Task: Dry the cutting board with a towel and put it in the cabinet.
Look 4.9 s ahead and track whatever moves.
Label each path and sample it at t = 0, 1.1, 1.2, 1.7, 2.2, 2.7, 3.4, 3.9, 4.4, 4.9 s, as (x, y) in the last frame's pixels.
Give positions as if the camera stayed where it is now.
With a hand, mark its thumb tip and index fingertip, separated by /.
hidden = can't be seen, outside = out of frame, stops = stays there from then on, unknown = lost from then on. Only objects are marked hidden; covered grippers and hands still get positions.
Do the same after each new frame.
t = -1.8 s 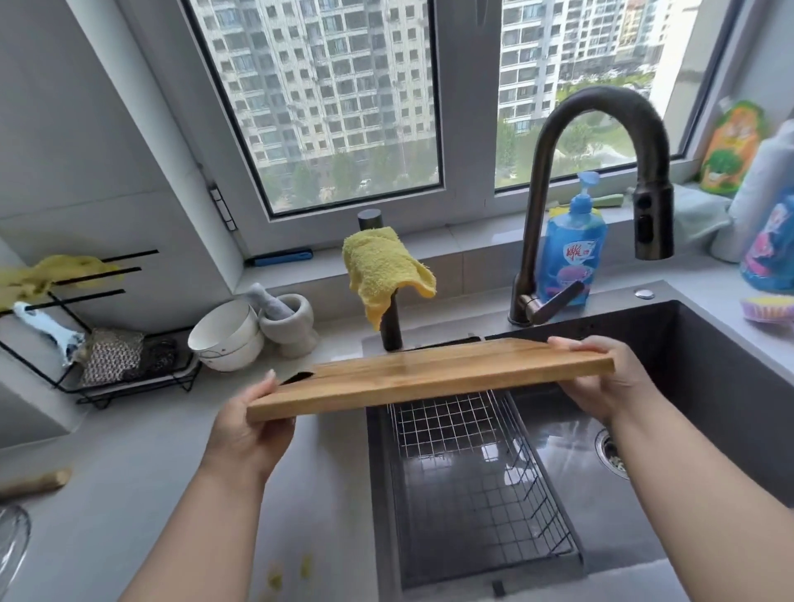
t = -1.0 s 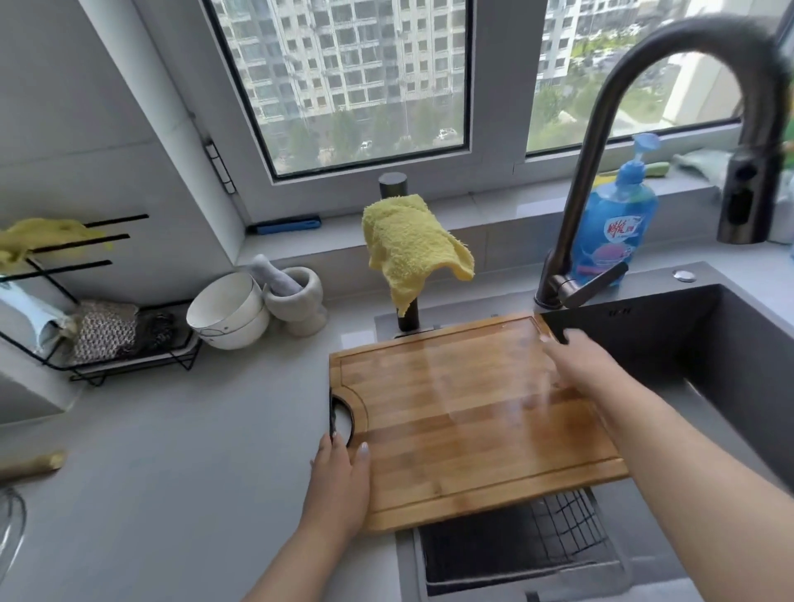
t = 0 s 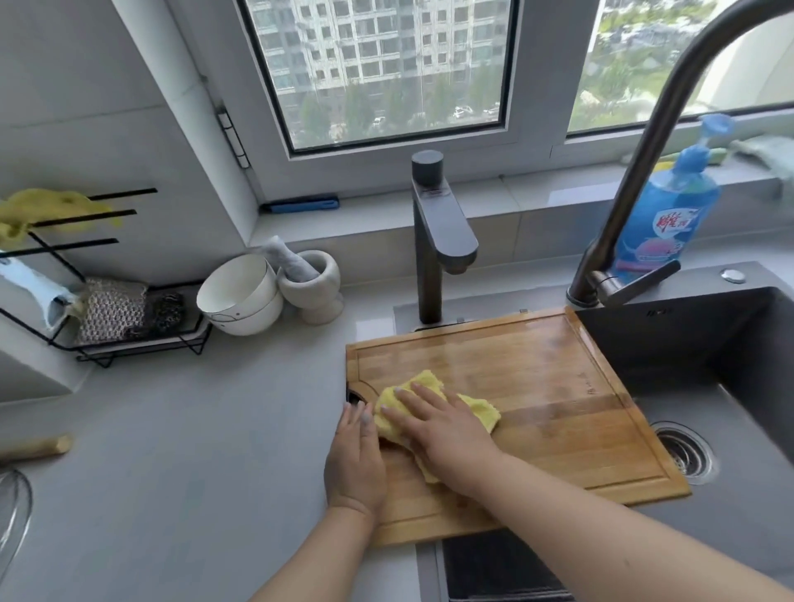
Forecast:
yellow towel: (434, 416) (568, 337) (583, 364) (597, 388) (481, 464) (532, 449) (386, 368) (550, 336) (431, 224) (445, 219)
left hand: (362, 409)/(367, 400) (377, 410)/(378, 391) (377, 408)/(378, 393) (373, 409)/(378, 393) (373, 410)/(378, 393) (366, 402)/(377, 392) (359, 411)/(344, 388) (363, 410)/(349, 391) (365, 406)/(357, 386) (366, 419)/(356, 401)
right hand: (405, 428)/(380, 396) (581, 340)/(569, 310) (569, 368)/(562, 329) (615, 396)/(595, 360) (498, 492)/(456, 439) (523, 505)/(494, 441) (382, 365)/(358, 343) (558, 313)/(551, 304) (437, 208)/(415, 212) (497, 279)/(492, 268)

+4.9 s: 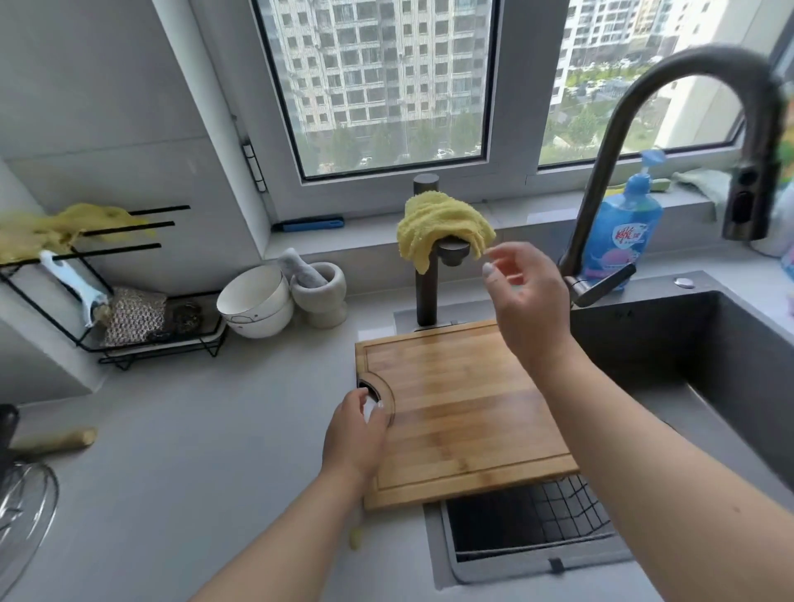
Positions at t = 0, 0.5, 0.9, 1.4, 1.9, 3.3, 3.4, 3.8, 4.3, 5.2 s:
bamboo cutting board: (469, 410) (469, 410) (469, 410) (469, 410) (469, 410) (469, 410) (502, 400) (503, 396) (528, 418) outside
left hand: (376, 398)/(366, 386) (329, 540)/(316, 508) outside outside outside outside outside outside outside outside
right hand: (486, 264)/(482, 256) (389, 475)/(386, 482) outside outside outside (519, 504)/(509, 488) (515, 493)/(503, 479) (496, 449)/(503, 449) (546, 500)/(559, 496) unknown

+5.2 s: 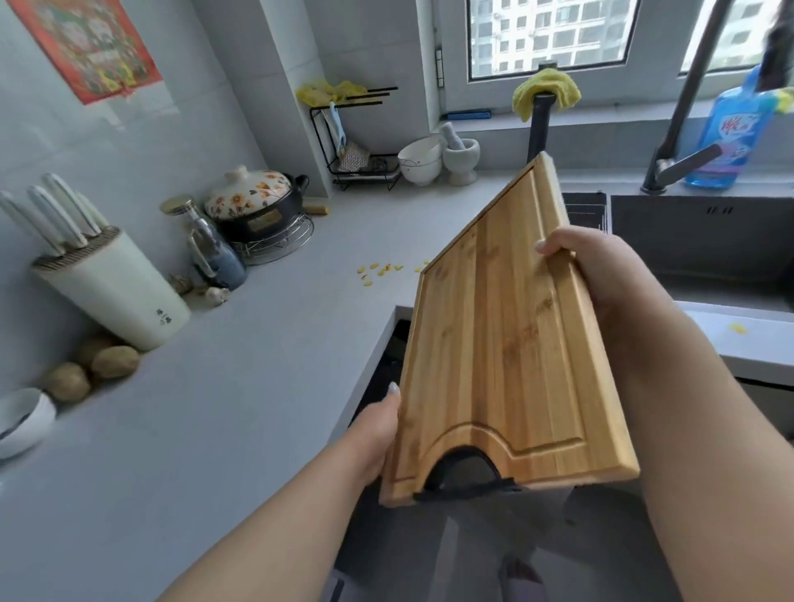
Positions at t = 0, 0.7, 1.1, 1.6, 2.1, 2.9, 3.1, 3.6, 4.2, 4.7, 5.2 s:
bamboo cutting board: (496, 348) (407, 478) (384, 477) (375, 459) (360, 457) (357, 454) (352, 451) (359, 428) hidden hidden hidden
gray cabinet door: (510, 433) (510, 433) (510, 433) (510, 433) (510, 433) (510, 433) (510, 433) (510, 433) (494, 420) (451, 460) (372, 466)
left hand: (394, 380)/(409, 410) (354, 546)/(381, 584) (330, 523)/(345, 561) (384, 509)/(376, 530) (388, 491)/(360, 517) (356, 470)/(357, 493) (355, 453)/(348, 481) (356, 460)/(346, 461) (398, 417)/(392, 409) (383, 407)/(388, 403) (365, 381)/(372, 386)
right hand: (537, 249)/(533, 254) (415, 373)/(428, 382) (475, 397)/(428, 413) (417, 435)/(417, 417) (400, 432)/(400, 421) (385, 423)/(382, 426) (377, 422)/(375, 421) (374, 426)/(367, 426) (454, 355)/(460, 347) (455, 411)/(456, 426) (392, 381)/(390, 408)

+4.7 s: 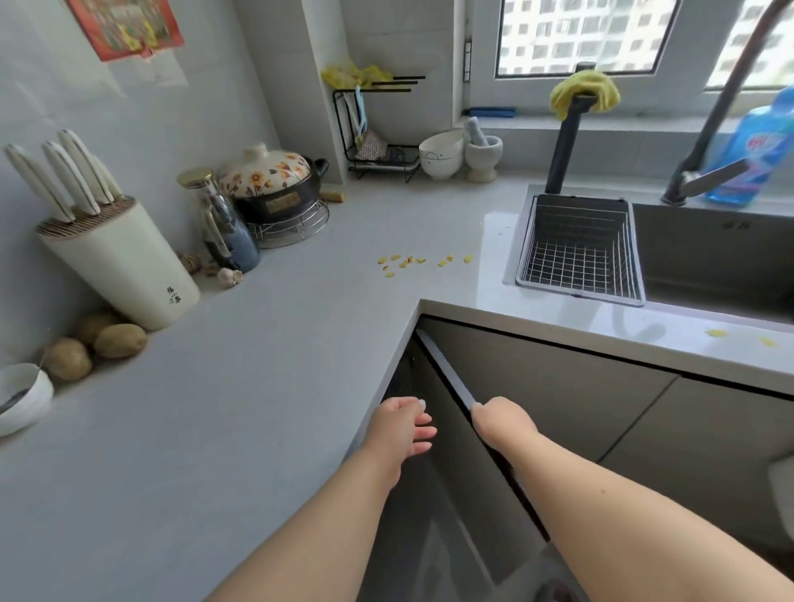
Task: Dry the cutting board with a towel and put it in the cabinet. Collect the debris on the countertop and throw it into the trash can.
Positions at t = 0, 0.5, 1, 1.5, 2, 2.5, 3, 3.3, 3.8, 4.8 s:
gray cabinet door: (474, 459) (399, 463) (404, 395) hidden hidden hidden hidden hidden hidden hidden
yellow food scrap: (468, 259) (468, 259) (468, 259) (465, 262) (437, 253) hidden hidden hidden hidden hidden
left hand: (418, 402)/(421, 398) (400, 374)/(406, 380) (410, 299)/(416, 304) (431, 259)/(437, 264) (423, 253)/(442, 261) (403, 260)/(421, 262) (391, 262)/(410, 260) (380, 265)/(400, 266) (376, 260)/(395, 256) (363, 264)/(379, 259)
right hand: (486, 410)/(484, 425) (424, 376)/(421, 404) (464, 272)/(460, 276) (476, 259)/(471, 261) (440, 247)/(438, 249) (444, 258)/(445, 254) (419, 243)/(416, 246) (424, 257)/(425, 254) (384, 257)/(383, 262) (406, 261)/(405, 261)

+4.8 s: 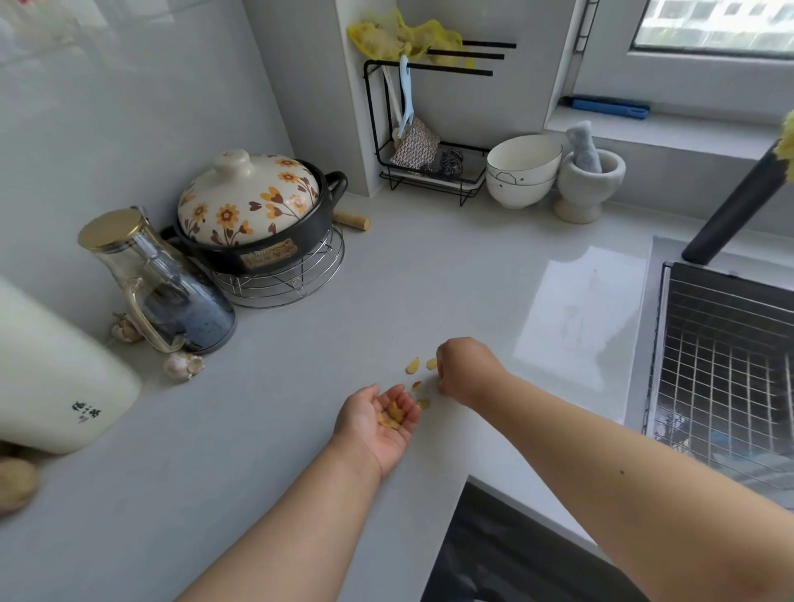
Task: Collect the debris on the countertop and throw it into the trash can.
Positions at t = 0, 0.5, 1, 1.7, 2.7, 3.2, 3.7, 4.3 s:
left hand: (381, 387)/(407, 389) (386, 379)/(417, 380) (370, 386)/(399, 390) (357, 387)/(385, 385) (401, 369)/(429, 372) (520, 394)/(545, 394) (701, 454)/(754, 493) outside
right hand: (450, 378)/(449, 374) (420, 341)/(423, 343) (427, 365)/(427, 361) (420, 404)/(413, 377) (421, 392)/(419, 384) (522, 384)/(522, 387) (769, 469)/(773, 494) outside

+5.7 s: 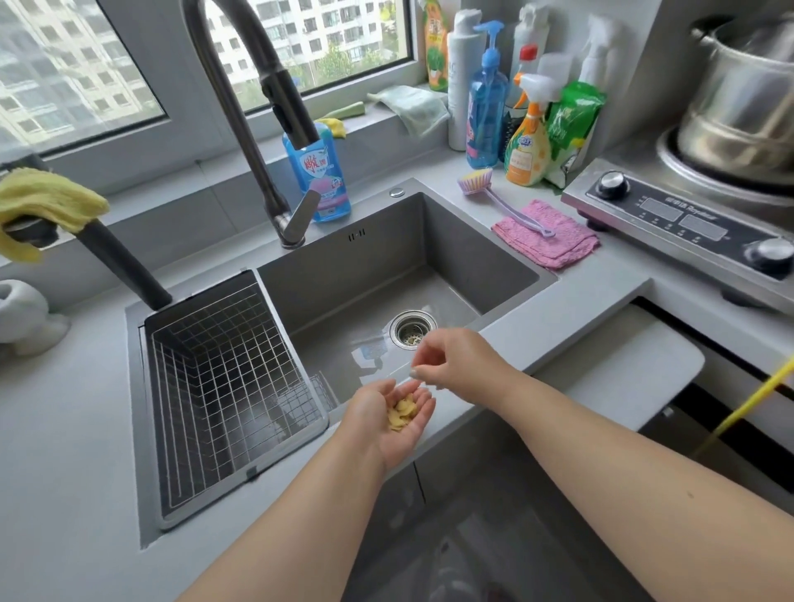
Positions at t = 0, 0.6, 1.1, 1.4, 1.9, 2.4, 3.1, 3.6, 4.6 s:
white trash can lid: (627, 366) (627, 366) (627, 366) (617, 382) (632, 402) (664, 438) (649, 422) (625, 375) (625, 375)
left hand: (400, 383)/(425, 383) (532, 360)/(546, 349) (588, 344)/(615, 349) (600, 348)/(628, 357) (586, 353)/(612, 360) (571, 309)/(565, 365) (607, 333)/(618, 328) (597, 346)/(600, 351) (477, 276)/(489, 277)
right hand: (412, 368)/(416, 369) (524, 352)/(518, 352) (647, 340)/(646, 346) (676, 399)/(668, 410) (688, 433)/(677, 437) (719, 482)/(704, 479) (694, 468)/(686, 472) (686, 413)/(677, 409) (563, 285)/(565, 277)

